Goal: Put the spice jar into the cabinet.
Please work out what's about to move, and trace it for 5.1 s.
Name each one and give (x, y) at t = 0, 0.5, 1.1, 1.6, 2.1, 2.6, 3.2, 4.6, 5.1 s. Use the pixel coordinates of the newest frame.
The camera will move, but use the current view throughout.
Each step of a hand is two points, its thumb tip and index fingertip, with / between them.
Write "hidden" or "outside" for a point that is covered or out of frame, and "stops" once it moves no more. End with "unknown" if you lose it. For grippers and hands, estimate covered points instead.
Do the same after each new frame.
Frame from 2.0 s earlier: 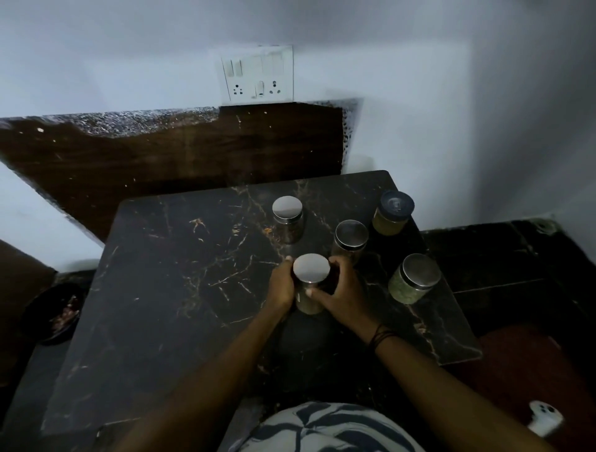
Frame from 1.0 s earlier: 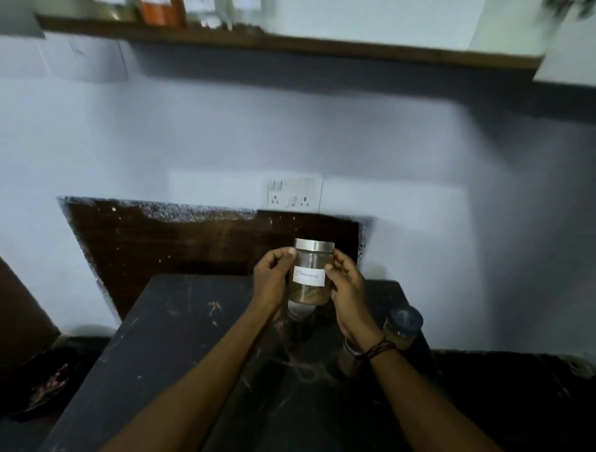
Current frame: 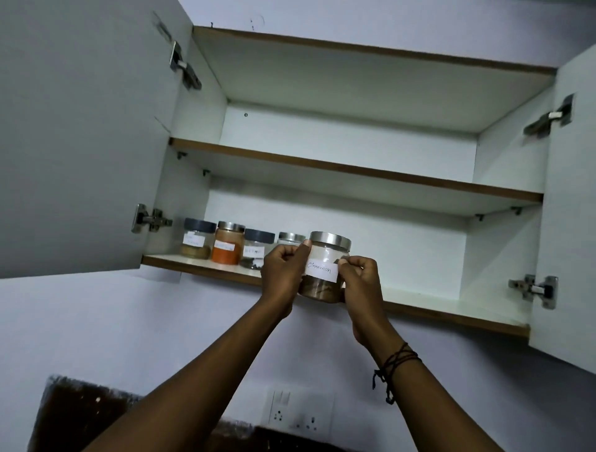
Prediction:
steel-lidded jar of brown spice: (324, 267) (325, 248) (319, 258) (317, 253) stops
steel-lidded jar of cloves: outside outside outside outside outside outside outside outside (338, 433)
left hand: (308, 240)/(307, 254) (308, 244)/(317, 240) (310, 260)/(312, 261) (324, 285)/(330, 283) outside outside outside outside (322, 408)/(323, 406)
right hand: (342, 261)/(345, 258) (340, 255)/(333, 246) (321, 270)/(320, 264) (333, 291)/(331, 282) outside outside outside outside (355, 423)/(353, 413)

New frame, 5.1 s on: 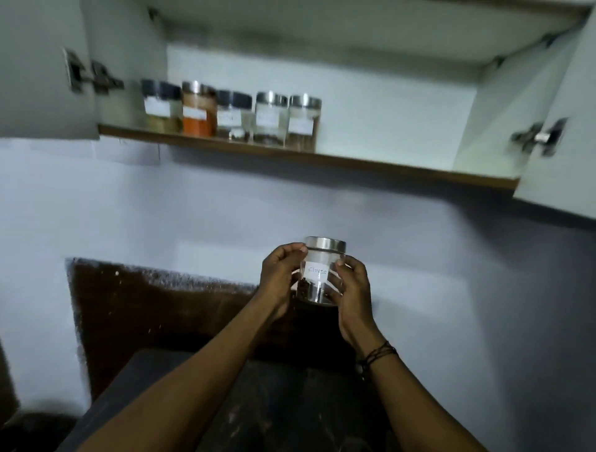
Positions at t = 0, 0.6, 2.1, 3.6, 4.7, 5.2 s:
steel-lidded jar of cloves: (320, 270) (350, 111) (335, 123) stops
steel-lidded jar of cinnamon sticks: hidden hidden hidden outside (335, 450) (347, 340)
left hand: (306, 254)/(307, 252) (334, 76)/(331, 97) (343, 143)/(348, 145) (351, 433)/(357, 435) (320, 428)/(325, 428) (335, 324)/(334, 320)
right hand: (336, 263)/(335, 257) (376, 91)/(375, 105) (358, 148)/(358, 140) outside/(365, 448) (355, 443)/(353, 437) (366, 335)/(362, 326)

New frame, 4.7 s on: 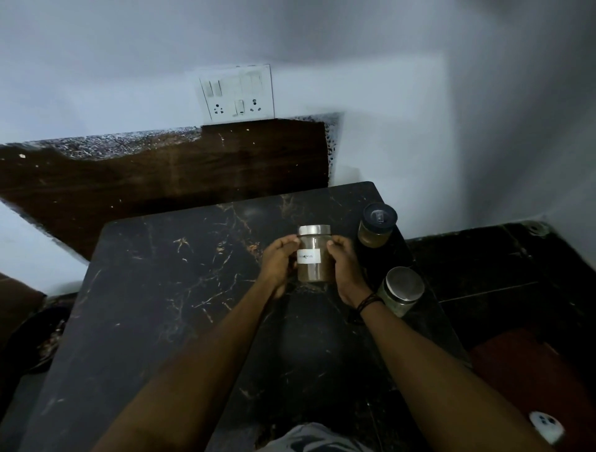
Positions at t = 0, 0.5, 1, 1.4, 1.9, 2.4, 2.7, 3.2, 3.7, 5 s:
steel-lidded jar of cinnamon sticks: (314, 253) (306, 154) outside outside outside outside outside stops
steel-lidded jar of green fennel: (399, 291) (399, 291) (399, 291) (399, 291) (399, 291) (399, 291) (399, 291) (399, 291) (399, 291) (374, 267)
left hand: (296, 242)/(302, 241) (286, 136)/(285, 134) outside outside outside outside outside outside (398, 244)/(403, 250) (369, 245)/(362, 251)
right hand: (330, 244)/(328, 240) (324, 140)/(320, 133) outside outside outside outside outside outside (402, 254)/(402, 248) (394, 254)/(391, 244)

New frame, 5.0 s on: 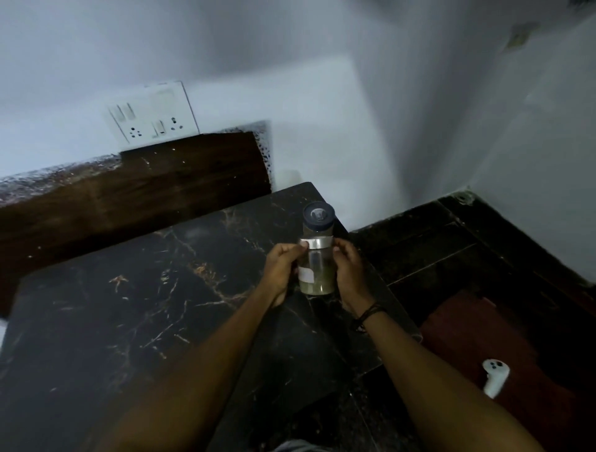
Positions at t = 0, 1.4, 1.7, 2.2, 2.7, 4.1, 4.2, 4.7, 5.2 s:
steel-lidded jar of green fennel: (317, 266) outside outside outside outside hidden hidden hidden hidden
left hand: (306, 246)/(303, 253) outside outside outside outside (258, 93)/(266, 85) (272, 135)/(279, 129) (316, 214)/(311, 202) (306, 211)/(298, 204)
right hand: (332, 249)/(328, 241) outside outside outside outside (263, 100)/(261, 89) (275, 142)/(276, 136) (313, 228)/(320, 211) (305, 225)/(322, 206)

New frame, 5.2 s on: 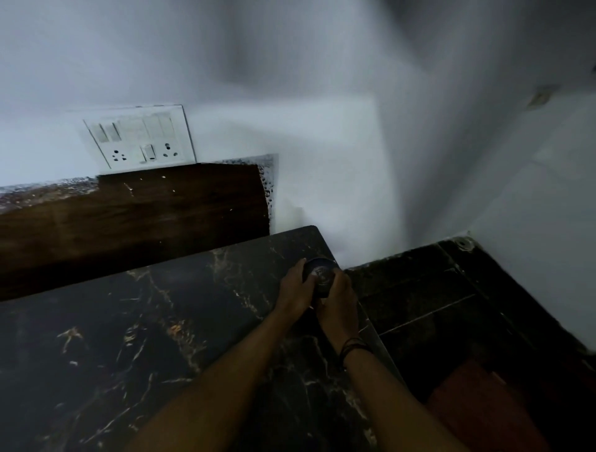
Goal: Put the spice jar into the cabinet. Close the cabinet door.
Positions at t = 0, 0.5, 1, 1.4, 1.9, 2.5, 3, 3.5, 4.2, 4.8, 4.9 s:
dark-lidded jar of coriander powder: (319, 279) (314, 269) (312, 192) hidden hidden outside outside hidden hidden hidden hidden
left hand: (313, 272)/(303, 259) (288, 242)/(291, 252) (275, 153)/(283, 166) outside unknown
right hand: (311, 291)/(332, 269) (318, 266)/(342, 247) (332, 174)/(343, 150) outside unknown

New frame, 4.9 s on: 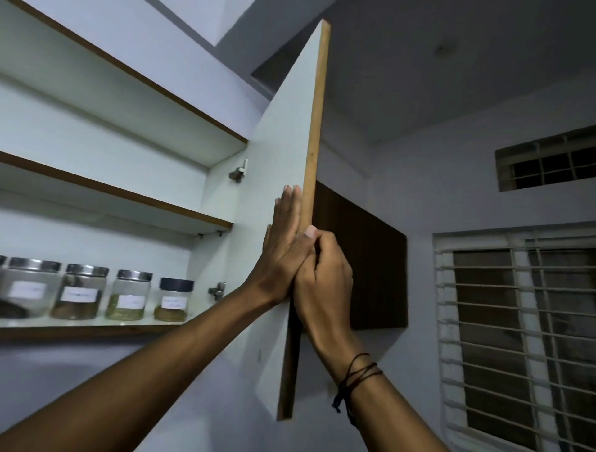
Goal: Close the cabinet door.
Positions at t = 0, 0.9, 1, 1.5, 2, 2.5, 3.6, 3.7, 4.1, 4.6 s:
wooden cabinet door with white interior: (279, 224) (159, 224) (156, 225) (155, 228) (161, 223) stops
left hand: (309, 227)/(296, 187) (24, 216)/(29, 194) (17, 221)/(27, 199) (16, 229)/(25, 208) outside unknown
right hand: (311, 239)/(298, 243) (18, 257)/(35, 216) (15, 260)/(31, 217) (11, 271)/(28, 225) outside unknown

